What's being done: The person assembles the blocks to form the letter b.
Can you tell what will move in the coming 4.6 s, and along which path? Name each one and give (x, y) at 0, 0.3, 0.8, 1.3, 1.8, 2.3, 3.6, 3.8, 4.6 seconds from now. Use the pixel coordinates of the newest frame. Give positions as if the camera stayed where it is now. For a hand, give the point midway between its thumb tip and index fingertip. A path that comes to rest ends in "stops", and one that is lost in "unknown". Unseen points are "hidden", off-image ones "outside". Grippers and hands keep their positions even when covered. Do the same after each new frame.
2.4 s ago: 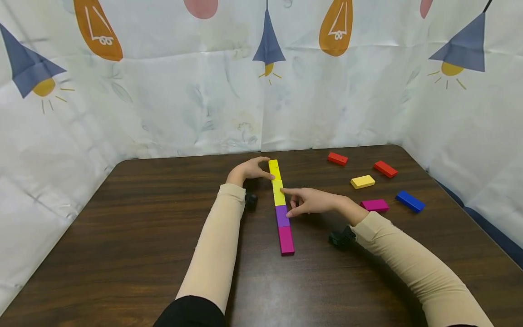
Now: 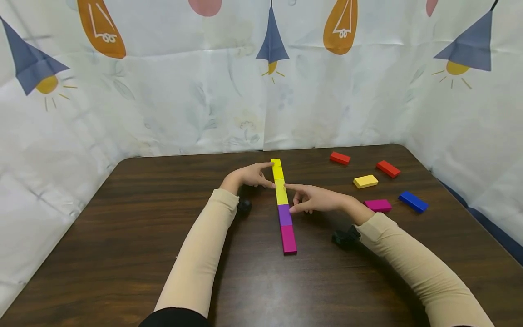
pale yellow block: (365, 182) (365, 182) (365, 182) (365, 182) (365, 182) (363, 182) (318, 181) (311, 182) (301, 184)
right hand: (280, 199) (296, 181) (339, 170) (361, 182) (364, 182) (363, 185) (317, 184) (310, 185) (299, 186)

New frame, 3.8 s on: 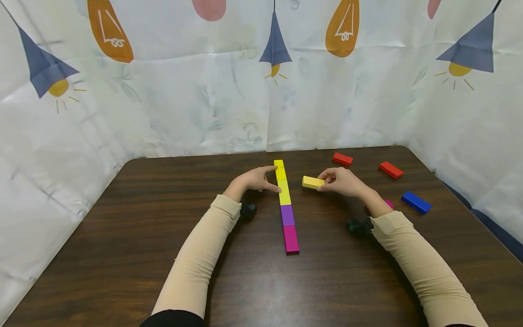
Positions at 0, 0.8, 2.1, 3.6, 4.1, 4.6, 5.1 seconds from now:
pale yellow block: (313, 183) (303, 185) (299, 189) stops
right hand: (313, 186) (302, 187) (299, 192) stops

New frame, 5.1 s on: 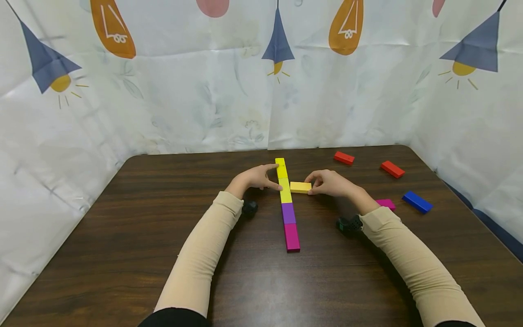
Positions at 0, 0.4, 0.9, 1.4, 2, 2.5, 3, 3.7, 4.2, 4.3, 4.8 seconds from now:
magenta block: (386, 203) (386, 203) (386, 203) (386, 203) (386, 203) (386, 203) (386, 203) (380, 204) (378, 199) (376, 197) (359, 187)
right hand: (300, 189) (300, 189) (300, 188) (299, 187) (322, 180) (352, 190) (366, 201) (370, 206) (368, 201) (366, 199) (349, 189)

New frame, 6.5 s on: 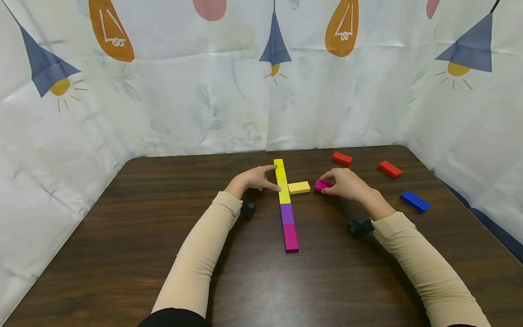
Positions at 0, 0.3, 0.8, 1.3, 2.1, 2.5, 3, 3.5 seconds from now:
right hand: (315, 187) (313, 188) (311, 189) (314, 191) (315, 190) (321, 186) (333, 180) (354, 174)

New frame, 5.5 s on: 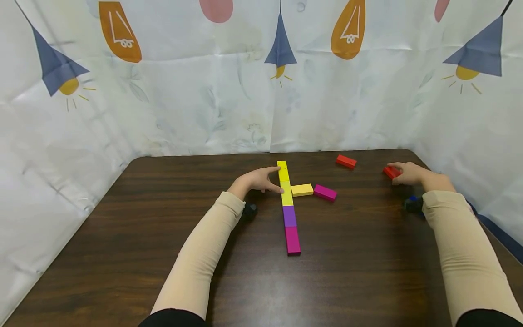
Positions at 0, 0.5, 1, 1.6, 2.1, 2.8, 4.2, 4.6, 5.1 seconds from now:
red block: (391, 173) hidden hidden (390, 177) (382, 180) (364, 190) (346, 207) stops

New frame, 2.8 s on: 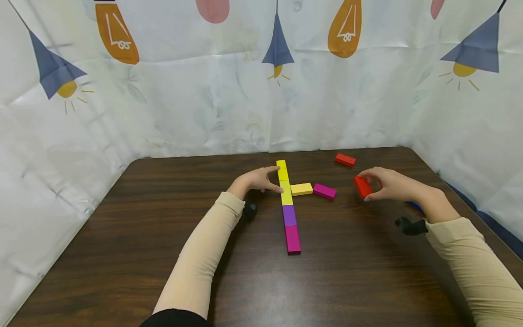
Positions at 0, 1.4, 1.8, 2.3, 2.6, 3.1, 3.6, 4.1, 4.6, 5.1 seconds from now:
red block: (363, 188) (346, 205) stops
right hand: (356, 189) (337, 209) (336, 211) (335, 211) (335, 211) (336, 211) (335, 211) (335, 210) (344, 199) (370, 187)

